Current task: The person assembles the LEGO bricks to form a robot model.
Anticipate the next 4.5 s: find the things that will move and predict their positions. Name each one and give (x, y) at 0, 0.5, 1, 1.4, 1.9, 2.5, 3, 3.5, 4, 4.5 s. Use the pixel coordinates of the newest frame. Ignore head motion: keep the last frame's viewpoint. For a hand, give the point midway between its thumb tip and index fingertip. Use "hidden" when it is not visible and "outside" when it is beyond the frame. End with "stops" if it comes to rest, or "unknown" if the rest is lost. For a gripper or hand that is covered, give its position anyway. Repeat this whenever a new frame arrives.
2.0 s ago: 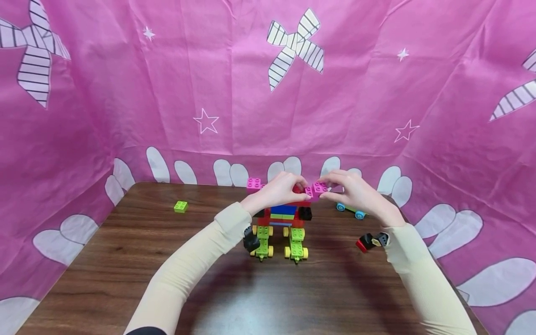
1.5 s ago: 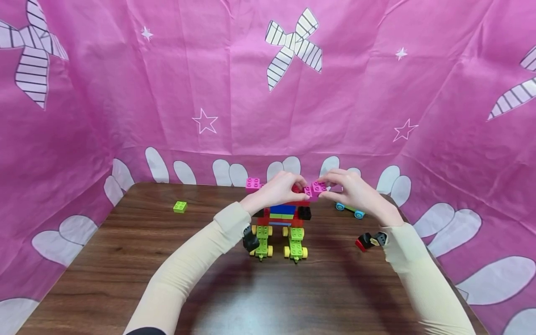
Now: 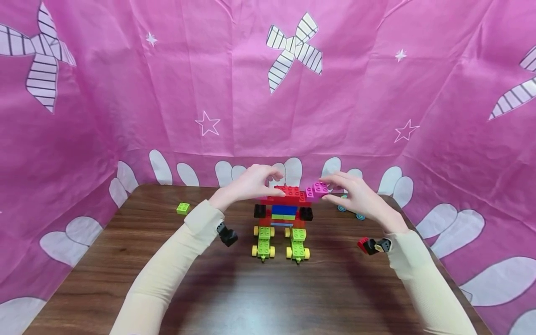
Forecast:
small red LEGO brick: (363, 245) (363, 245) (363, 245) (363, 245) (364, 243) (364, 243) (361, 242) (359, 223) (355, 195) (346, 178)
left hand: (289, 188) (272, 188) (267, 189) (266, 190) (266, 190) (266, 191) (266, 190) (264, 190) stops
right hand: (328, 193) (336, 195) (351, 211) (363, 230) (369, 243) (373, 246) (371, 245) (369, 227) (367, 201) (358, 180)

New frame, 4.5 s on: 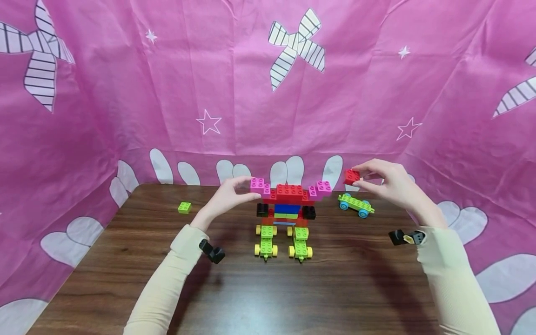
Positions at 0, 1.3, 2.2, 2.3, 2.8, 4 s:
small red LEGO brick: (352, 177) (306, 178) (294, 183) stops
right hand: (362, 179) (314, 180) (300, 185) stops

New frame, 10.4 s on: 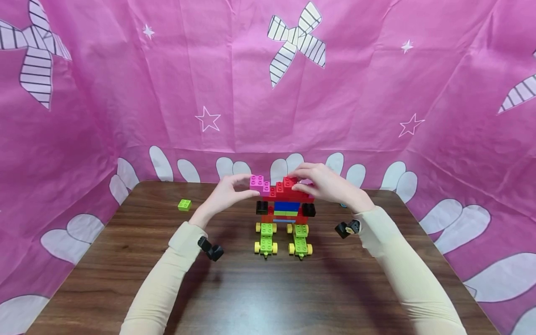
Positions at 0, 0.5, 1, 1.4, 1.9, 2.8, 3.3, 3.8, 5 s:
small lime green LEGO brick: (184, 205) (184, 205) (184, 205) (184, 205) (184, 205) (184, 205) (185, 205) (187, 209) (208, 188)
left hand: (263, 186) (263, 186) (263, 186) (262, 187) (258, 188) (200, 197) (186, 205) (187, 210) (207, 190)

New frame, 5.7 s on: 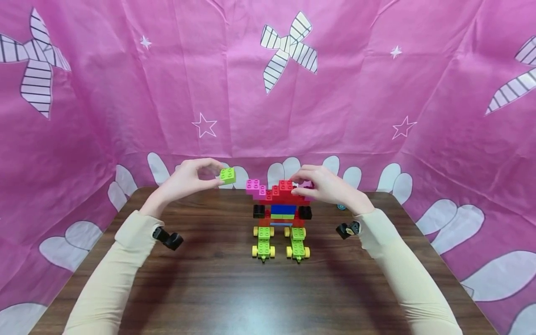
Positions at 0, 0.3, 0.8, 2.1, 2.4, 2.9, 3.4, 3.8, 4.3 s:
small lime green LEGO brick: (227, 175) (245, 174) (269, 176) (286, 181) stops
left hand: (228, 177) (245, 175) (272, 178) (289, 182) stops

